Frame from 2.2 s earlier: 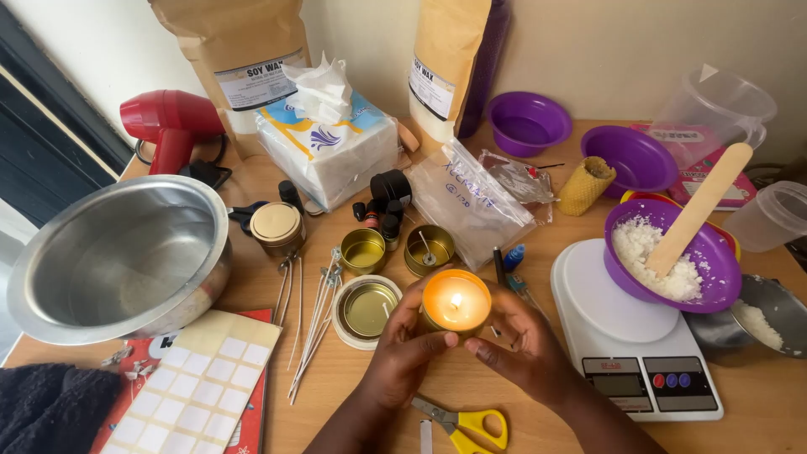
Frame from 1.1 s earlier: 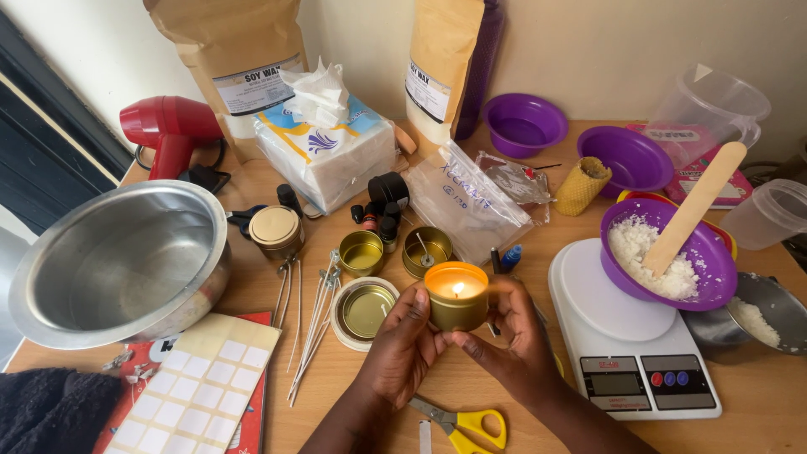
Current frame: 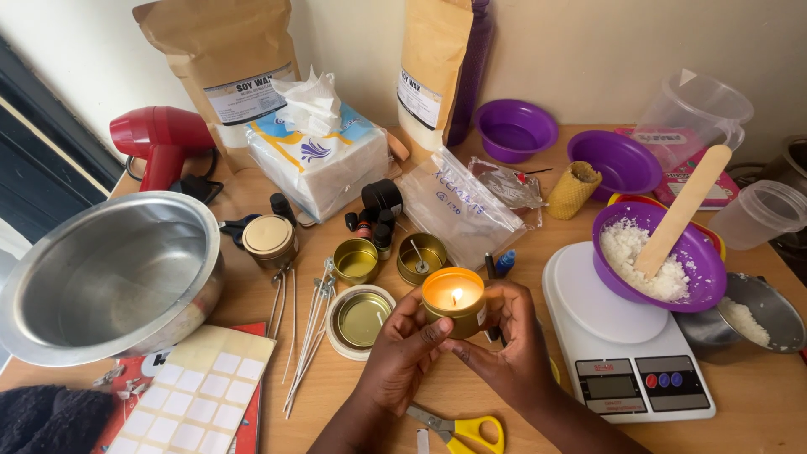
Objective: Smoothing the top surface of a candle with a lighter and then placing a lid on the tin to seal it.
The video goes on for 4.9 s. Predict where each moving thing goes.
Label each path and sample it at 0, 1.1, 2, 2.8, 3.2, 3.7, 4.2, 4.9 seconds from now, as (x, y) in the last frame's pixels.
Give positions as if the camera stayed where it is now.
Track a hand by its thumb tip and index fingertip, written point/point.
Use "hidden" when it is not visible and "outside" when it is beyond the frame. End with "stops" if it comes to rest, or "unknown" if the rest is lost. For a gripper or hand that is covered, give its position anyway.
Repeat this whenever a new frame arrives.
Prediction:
left hand: (449, 322)/(450, 286) (445, 323)/(452, 293) (417, 303)/(449, 294) (414, 300)/(448, 292) (435, 327)/(450, 291) (453, 350)/(442, 278) (454, 347)/(431, 275) (457, 346)/(430, 280)
right hand: (448, 343)/(484, 295) (446, 346)/(482, 297) (459, 339)/(480, 289) (461, 337)/(478, 295) (467, 335)/(480, 293) (471, 331)/(482, 290) (474, 336)/(480, 288) (450, 346)/(471, 281)

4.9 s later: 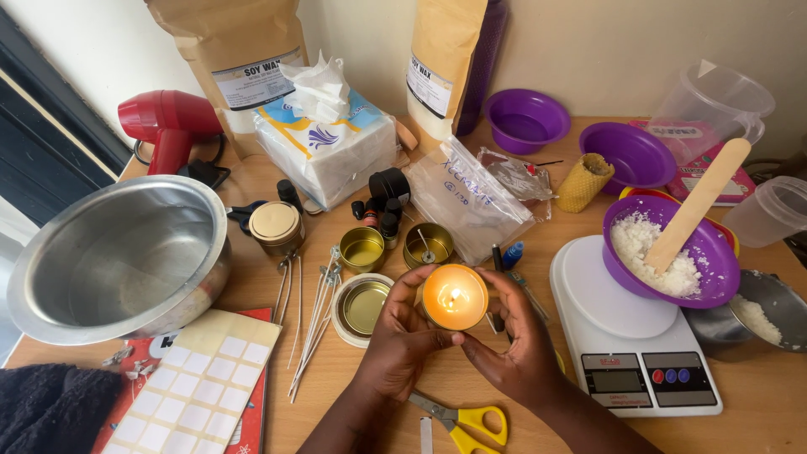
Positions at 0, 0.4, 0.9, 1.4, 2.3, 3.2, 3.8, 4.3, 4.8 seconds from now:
gold candle tin with white label: (454, 298) (454, 301) (456, 305) (448, 294) (464, 306) (448, 315) stops
left hand: (463, 336)/(436, 270) (462, 342)/(434, 271) (460, 348)/(436, 275) (447, 327)/(438, 267) (442, 328)/(441, 285) (413, 321)/(423, 302) (409, 367)/(427, 356) unknown
right hand: (455, 335)/(478, 271) (452, 336)/(474, 272) (453, 338)/(479, 277) (457, 337)/(475, 278) (451, 336)/(482, 265) (441, 362)/(459, 281) (524, 389)/(515, 378) unknown

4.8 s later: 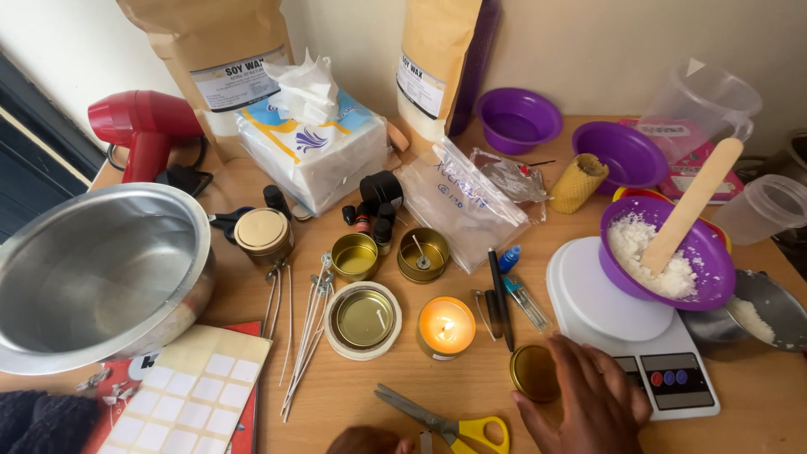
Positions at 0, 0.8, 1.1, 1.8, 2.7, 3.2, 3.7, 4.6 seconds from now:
round gold tin lid: (536, 372) (550, 349) (488, 324) (442, 331) (527, 368) (527, 360) stops
left hand: (401, 436)/(409, 439) (478, 381)/(424, 300) (462, 379)/(424, 309) (451, 364)/(421, 319) (412, 329)/(396, 286) (351, 320)/(357, 300) (387, 339)/(383, 349) (350, 327)/(339, 318)
right hand: (514, 399)/(550, 336) (587, 337)/(528, 328) (489, 357)/(487, 298) (444, 364)/(430, 298) (512, 396)/(526, 345) (526, 382)/(546, 340) (546, 371)/(549, 347) (547, 374)/(544, 354)

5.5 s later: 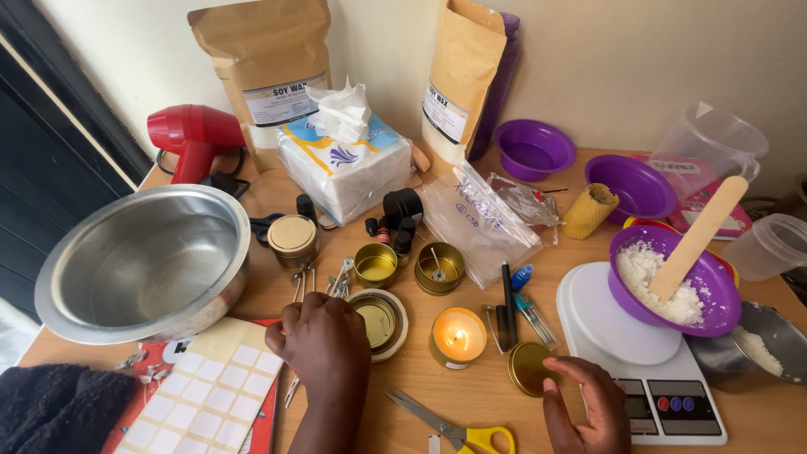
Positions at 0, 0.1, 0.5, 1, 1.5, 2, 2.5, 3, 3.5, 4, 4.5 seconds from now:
round gold tin lid: (375, 322) (375, 322) (375, 322) (389, 335) (391, 323) (393, 306) (393, 305) (515, 256) (462, 314) (453, 310) (450, 310)
left hand: (335, 316)/(339, 319) (335, 319)/(339, 316) (368, 322)/(390, 304) (373, 310)/(379, 312) (370, 315)/(377, 309) (370, 301)/(377, 295) (381, 308)/(374, 302) (474, 381)/(443, 297) (476, 366)/(447, 316) (482, 363)/(451, 302) (479, 362)/(447, 306)
right hand: (551, 382)/(548, 365) (551, 381)/(549, 364) (553, 386)/(550, 366) (525, 359)/(521, 342) (378, 348)/(370, 308) (425, 310)/(417, 277) (382, 325)/(378, 277) (519, 290)/(522, 237) (459, 373)/(448, 307) stops

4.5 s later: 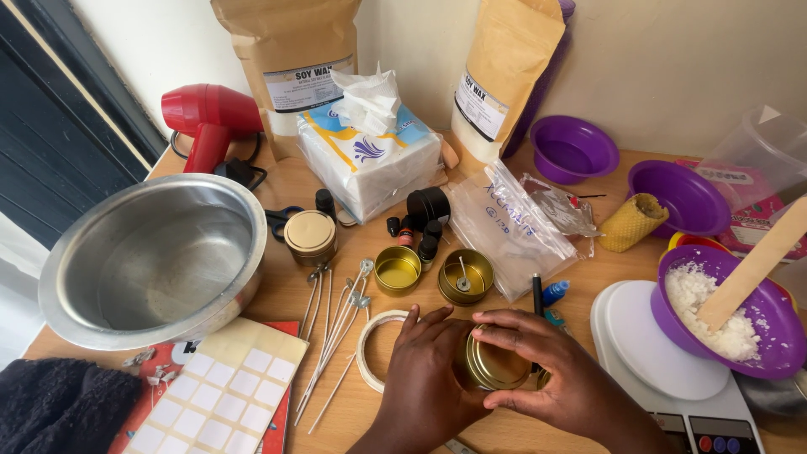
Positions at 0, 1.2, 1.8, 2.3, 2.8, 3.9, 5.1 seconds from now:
gold candle tin with white label: (485, 361) (478, 349) (472, 344) (478, 348) (478, 346) (488, 358) (492, 351)
round gold tin lid: (499, 357) (490, 337) (483, 333) (492, 341) (490, 338) (502, 354) (593, 297)
left hand: (511, 393)/(476, 325) (498, 381)/(472, 319) (495, 371)/(460, 312) (493, 373)/(472, 317) (490, 370)/(470, 313) (498, 398)/(489, 322) (497, 387)/(476, 315)
right hand: (484, 408)/(475, 334) (531, 354)/(505, 286) (587, 310)/(561, 283) (477, 367)/(503, 301) (471, 370)/(498, 302) (497, 394)/(497, 315) (644, 295)/(570, 271)

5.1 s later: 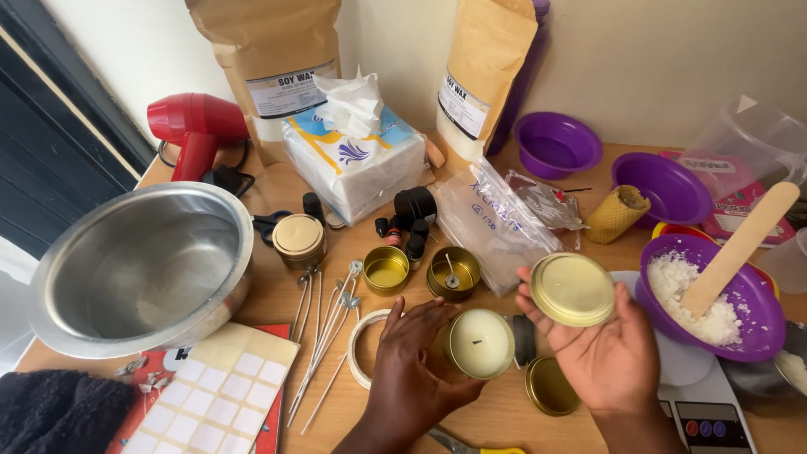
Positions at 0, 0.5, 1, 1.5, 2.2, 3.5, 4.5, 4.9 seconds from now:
gold candle tin with white label: (478, 346) (472, 339) (471, 336) (462, 328) (465, 330) (421, 311) (467, 338) (473, 340)
round gold tin lid: (572, 289) (591, 273) (590, 275) (588, 275) (590, 273) (462, 353) hidden hidden
translucent teal lighter: (547, 323) (547, 323) (547, 323) (547, 323) (547, 323) (547, 323) (548, 317) (554, 289)
left hand: (483, 381)/(461, 311) (469, 369)/(453, 302) (471, 366)/(450, 299) (480, 364)/(435, 303) (486, 368)/(440, 310) (449, 338)/(403, 301) (490, 374)/(449, 318) (490, 375)/(452, 313)
right hand: (620, 285)/(551, 264) (619, 275)/(570, 258) (616, 276)/(569, 261) (615, 275)/(566, 261) (620, 275)/(569, 257) (450, 378)/(449, 326) (554, 330)/(562, 335) (559, 304)/(548, 311)

